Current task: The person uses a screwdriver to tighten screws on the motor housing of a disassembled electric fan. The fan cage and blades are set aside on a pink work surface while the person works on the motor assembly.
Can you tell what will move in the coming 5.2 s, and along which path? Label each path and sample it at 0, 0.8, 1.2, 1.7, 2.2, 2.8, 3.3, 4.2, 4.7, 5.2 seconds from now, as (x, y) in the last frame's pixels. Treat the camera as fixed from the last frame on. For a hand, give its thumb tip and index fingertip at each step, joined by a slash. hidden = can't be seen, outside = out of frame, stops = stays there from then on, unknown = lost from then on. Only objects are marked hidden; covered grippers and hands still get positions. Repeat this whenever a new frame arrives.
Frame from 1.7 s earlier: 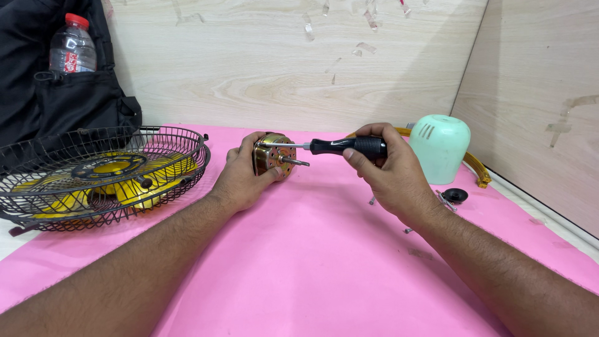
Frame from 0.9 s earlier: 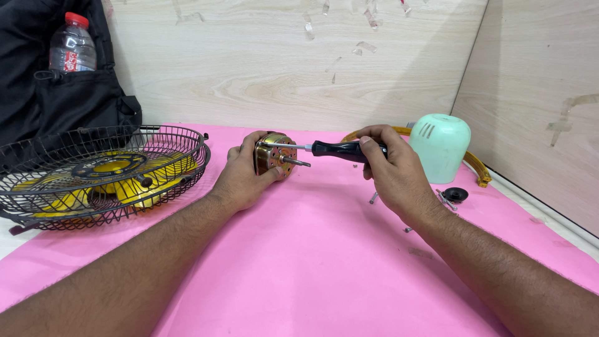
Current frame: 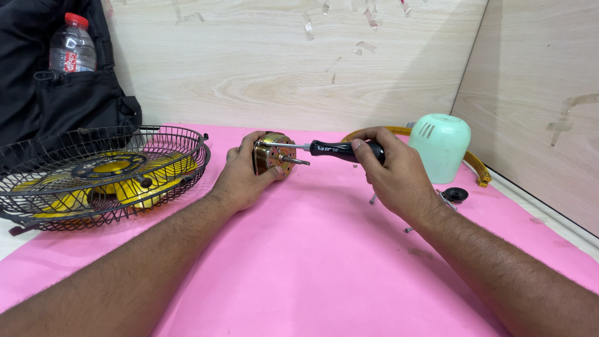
right hand: (357, 146)/(357, 147) (362, 143)/(360, 129) (363, 142)/(366, 112) (374, 141)/(373, 105) (373, 132)/(366, 123) (357, 149)/(363, 142) (364, 143)/(364, 174) (362, 136)/(355, 132) (368, 132)/(357, 118) (368, 131)/(356, 124)

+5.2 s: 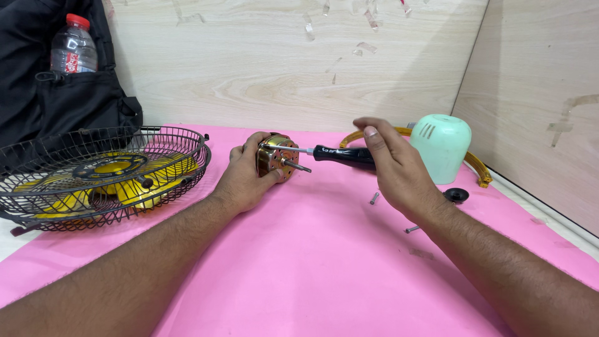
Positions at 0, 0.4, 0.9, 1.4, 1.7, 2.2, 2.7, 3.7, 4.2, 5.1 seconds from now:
black-handled screwdriver: (332, 154) (332, 149) (329, 154) (329, 144) (333, 140) (332, 145) (328, 148) stops
left hand: (282, 176)/(264, 131) (282, 175)/(263, 131) (284, 174)/(262, 133) (281, 173)/(260, 132) (282, 175)/(263, 132) (281, 175)/(263, 131) (283, 176)/(263, 133) (281, 173)/(260, 132) (280, 172)/(251, 126) (279, 173)/(249, 133)
right hand: (370, 131)/(358, 124) (355, 146)/(362, 128) (361, 136)/(357, 166) (352, 150)/(361, 139) (355, 149)/(362, 129) (355, 155)/(355, 137) (352, 161)/(350, 127) (345, 168)/(350, 124) (341, 173)/(346, 140) (340, 164)/(347, 146)

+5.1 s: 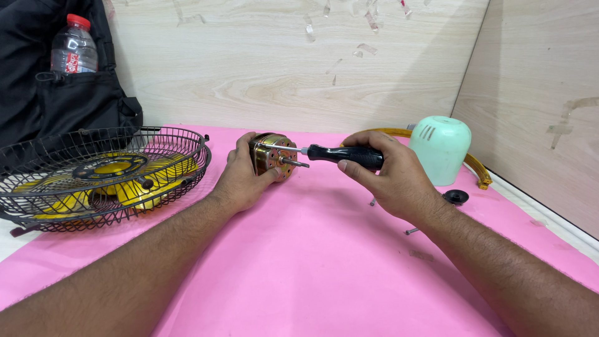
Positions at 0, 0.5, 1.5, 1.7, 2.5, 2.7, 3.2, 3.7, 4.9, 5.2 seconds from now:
right hand: (340, 165)/(347, 147) (348, 156)/(351, 138) (353, 152)/(352, 137) (347, 162)/(352, 136) (342, 163)/(348, 154) (349, 156)/(347, 147) (344, 170)/(348, 144) (344, 161)/(344, 146) (343, 162)/(344, 148) (343, 170)/(346, 146)

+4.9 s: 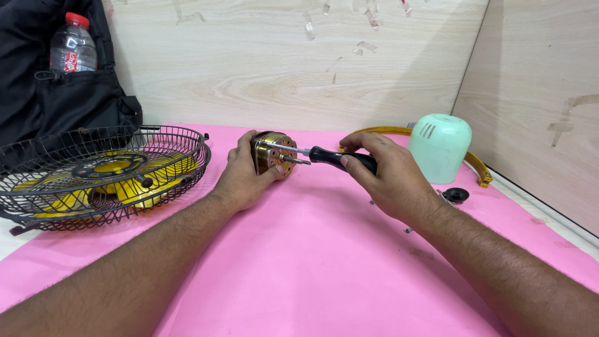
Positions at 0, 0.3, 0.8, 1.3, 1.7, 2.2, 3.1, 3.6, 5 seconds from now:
right hand: (343, 160)/(344, 146) (342, 168)/(346, 143) (354, 153)/(346, 140) (350, 171)/(347, 131) (347, 172)/(352, 143) (340, 174)/(352, 177) (345, 172)/(351, 157) (344, 160)/(341, 160) (343, 160)/(347, 164)

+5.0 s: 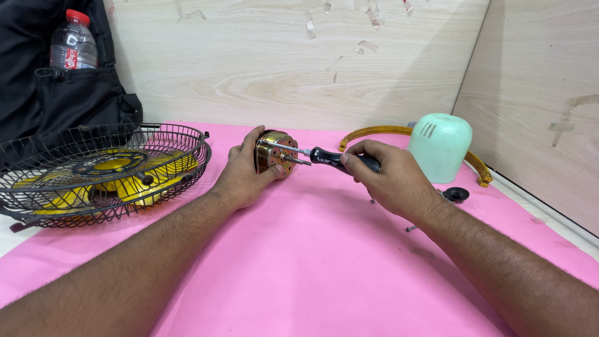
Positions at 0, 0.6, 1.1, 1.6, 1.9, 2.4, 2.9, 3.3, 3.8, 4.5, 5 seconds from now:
black-handled screwdriver: (327, 157) (324, 150) (312, 150) (317, 146) (314, 144) (320, 137) (315, 132) (317, 129) (315, 127) (311, 126) (313, 138)
left hand: (282, 171)/(258, 126) (281, 171)/(257, 125) (276, 169)/(245, 131) (278, 172)/(245, 132) (277, 167)/(241, 134) (285, 167)/(248, 131) (279, 155)/(241, 135) (279, 154)/(244, 134) (278, 155)/(252, 139) stops
right hand: (344, 158)/(348, 163) (349, 162)/(355, 141) (328, 175)/(342, 145) (341, 164)/(340, 138) (335, 157)/(346, 127) (343, 150)/(354, 108) (351, 144)/(355, 113) (353, 140)/(371, 117) (360, 137)/(367, 113) (358, 144)/(353, 120) (350, 151)/(345, 129)

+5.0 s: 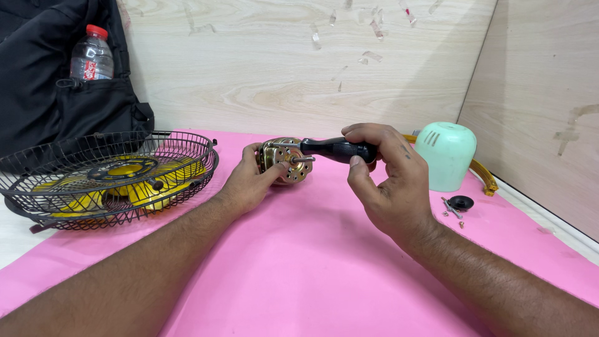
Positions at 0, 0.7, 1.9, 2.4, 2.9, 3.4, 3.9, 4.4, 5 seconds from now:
black-handled screwdriver: (320, 147) (322, 151) (321, 157) (321, 157) (319, 161) (319, 164) stops
brass-colored fan motor: (285, 161) (275, 162) stops
left hand: (283, 165)/(260, 147) (276, 168)/(248, 142) (276, 169)/(250, 143) (276, 170)/(249, 143) (275, 174)/(247, 144) stops
right hand: (357, 160)/(351, 139) (344, 165)/(353, 136) (341, 170)/(349, 157) (343, 161)/(355, 151) (339, 172)/(351, 158) (331, 178)/(344, 163) (335, 175)/(347, 164) (339, 164)/(345, 162) (341, 173)/(348, 166)

